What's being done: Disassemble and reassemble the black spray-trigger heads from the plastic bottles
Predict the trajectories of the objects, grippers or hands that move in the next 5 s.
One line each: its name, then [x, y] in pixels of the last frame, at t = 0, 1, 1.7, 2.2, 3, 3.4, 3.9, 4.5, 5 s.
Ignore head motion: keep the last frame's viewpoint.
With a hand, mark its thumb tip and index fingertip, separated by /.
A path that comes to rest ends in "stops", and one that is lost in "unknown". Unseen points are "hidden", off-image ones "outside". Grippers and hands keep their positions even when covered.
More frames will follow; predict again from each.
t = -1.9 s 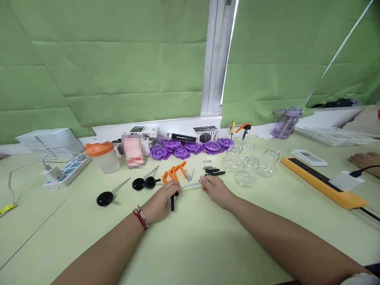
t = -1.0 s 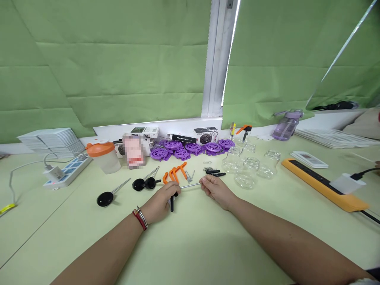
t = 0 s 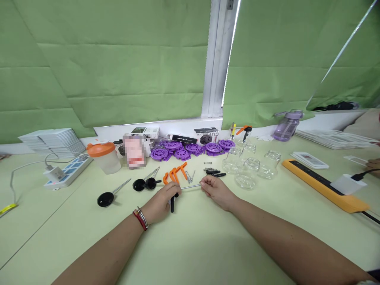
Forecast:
black round pump head with metal stem: [175, 196] [174, 196] [174, 196] [174, 196] [175, 197] [174, 197] [124, 178] [131, 188] [126, 189]
left hand: [162, 206]/[182, 197] [162, 206]/[182, 198] [163, 206]/[182, 198] [163, 206]/[182, 198] [163, 206]/[183, 198] [163, 206]/[183, 198] [119, 181]/[133, 169] [123, 197]/[138, 179] [116, 197]/[110, 185]
right hand: [200, 183]/[202, 186] [201, 182]/[202, 191] [200, 183]/[202, 190] [199, 186]/[200, 187] [199, 186]/[201, 187] [200, 186]/[201, 188] [199, 184]/[200, 187] [199, 184]/[200, 189] [206, 178]/[205, 179]

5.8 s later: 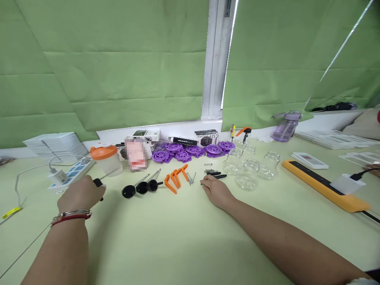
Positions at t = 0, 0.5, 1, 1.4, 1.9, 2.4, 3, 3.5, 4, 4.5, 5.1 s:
black round pump head with metal stem: [98, 184] [173, 200] stops
left hand: [104, 185]/[97, 188] [181, 204]/[179, 200] stops
right hand: [205, 186]/[200, 186] [205, 188]/[203, 193] [200, 187]/[201, 187] [200, 189]/[201, 188] [201, 189]/[201, 191] [200, 186]/[204, 195] [200, 185]/[202, 192] stops

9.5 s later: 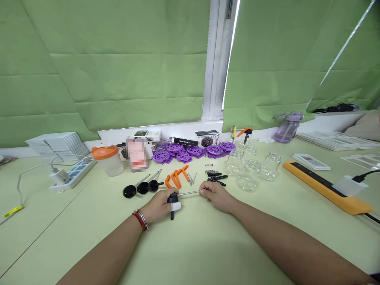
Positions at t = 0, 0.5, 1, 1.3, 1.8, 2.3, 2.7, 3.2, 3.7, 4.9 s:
black round pump head with metal stem: [173, 199] [173, 199] [173, 198] [173, 199] [134, 177] [113, 186] [121, 189] stops
left hand: [181, 204]/[180, 199] [180, 204]/[180, 199] [181, 204]/[180, 199] [180, 204]/[180, 199] [144, 178]/[141, 172] [119, 188]/[117, 187] [123, 192]/[128, 185] [122, 189]/[129, 178] [150, 181]/[148, 179] [185, 209]/[186, 205]
right hand: [200, 191]/[202, 195] [201, 192]/[203, 196] [199, 191]/[202, 194] [199, 190]/[202, 194] [200, 189]/[202, 195] [199, 189]/[202, 196] [199, 189]/[202, 196] [200, 190]/[204, 197] [216, 185]/[216, 182] [212, 188]/[214, 183]

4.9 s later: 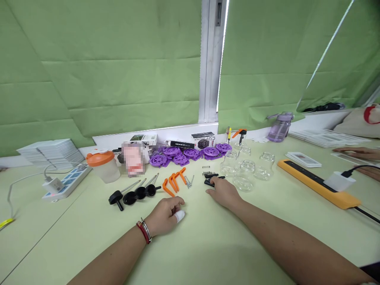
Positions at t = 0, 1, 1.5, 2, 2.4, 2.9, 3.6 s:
black spray-trigger head piece: [208, 182] [194, 204] [188, 203] [187, 200] [186, 200] stops
left hand: [183, 213]/[184, 209] [183, 212]/[186, 205] [192, 208]/[193, 207] [192, 208]/[185, 209] stops
right hand: [209, 190]/[212, 184] [198, 205]/[199, 206] [194, 206]/[189, 204] [200, 186]/[195, 186] [213, 179]/[209, 173] [208, 187]/[207, 179] [219, 175]/[214, 174]

